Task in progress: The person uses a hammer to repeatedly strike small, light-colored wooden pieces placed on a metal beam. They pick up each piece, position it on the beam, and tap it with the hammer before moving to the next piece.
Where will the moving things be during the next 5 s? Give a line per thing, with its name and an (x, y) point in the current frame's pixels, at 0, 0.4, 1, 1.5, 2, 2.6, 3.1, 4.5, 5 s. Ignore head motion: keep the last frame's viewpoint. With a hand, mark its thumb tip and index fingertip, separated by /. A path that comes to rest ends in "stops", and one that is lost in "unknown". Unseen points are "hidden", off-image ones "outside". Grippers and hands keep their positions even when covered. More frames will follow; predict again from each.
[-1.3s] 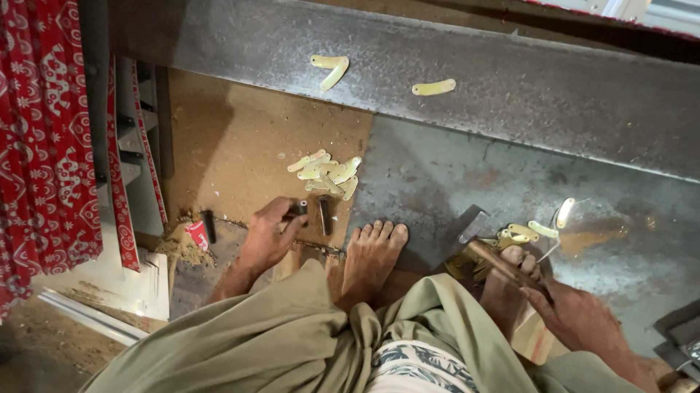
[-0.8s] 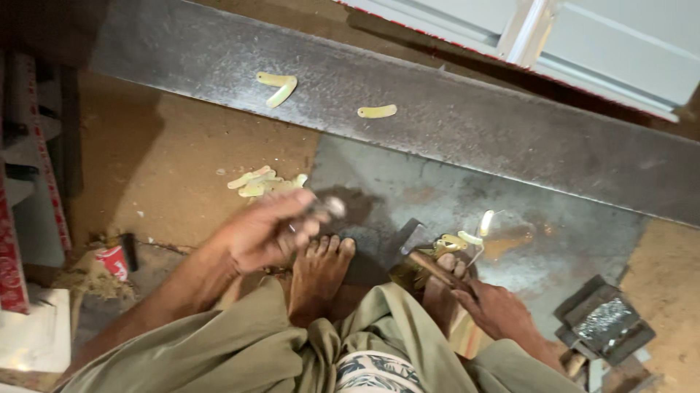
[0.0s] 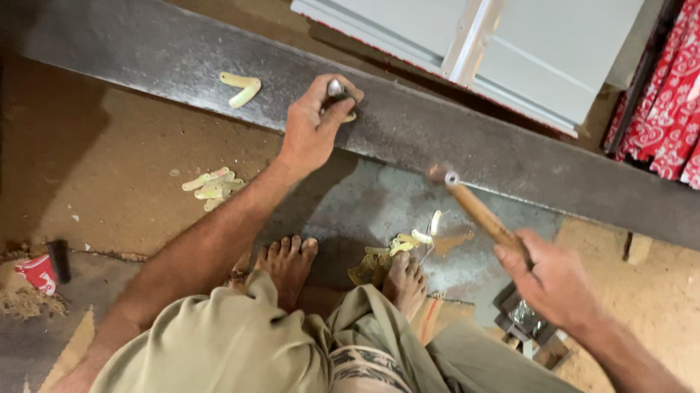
wooden-handled hammer: (481, 215) (513, 147) (444, 136) (404, 262) (396, 271) stops
steel punch: (338, 96) (347, 98) (355, 108) (345, 182) (362, 244) stops
curved brass-colored strip: hidden hidden hidden hidden hidden hidden hidden (347, 148) (349, 132)
left hand: (348, 100)/(350, 87) (354, 107)/(355, 94) (359, 117)/(359, 100) (350, 192)/(350, 182) (243, 195)/(236, 186) (253, 198)/(252, 190) (242, 200)/(236, 184) (342, 158)/(345, 158) (348, 139)/(345, 143)
right hand: (498, 250)/(509, 246) (522, 200)/(526, 205) (454, 180)/(471, 187) (415, 288)/(425, 292) (411, 298)/(422, 302) (410, 297)/(423, 301) (410, 296)/(424, 301) (412, 295)/(424, 293) (410, 297)/(423, 301)

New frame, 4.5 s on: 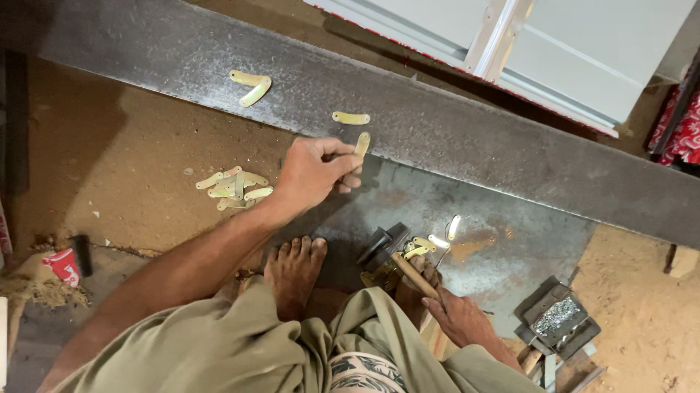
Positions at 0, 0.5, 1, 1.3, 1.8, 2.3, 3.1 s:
wooden-handled hammer: (412, 273) (411, 274) (410, 273) (411, 275) (414, 276) (414, 274) (405, 154)
curved brass-colored strip: (351, 118) (351, 118) (330, 119) stops
curved brass-colored strip: (361, 148) (363, 131) (338, 138) (333, 146) (341, 136) (341, 135) (350, 133)
left hand: (355, 158)/(359, 159) (362, 139)/(359, 142) (335, 146)/(329, 155) (323, 154)/(323, 155) (331, 144)/(331, 148) (333, 142)/(327, 153) (343, 140)/(336, 153)
right hand: (426, 300)/(439, 298) (425, 302)/(438, 307) (423, 303)/(435, 299) (426, 302)/(436, 301) (426, 303)/(439, 305) (432, 304)/(444, 304) (422, 195)/(437, 184)

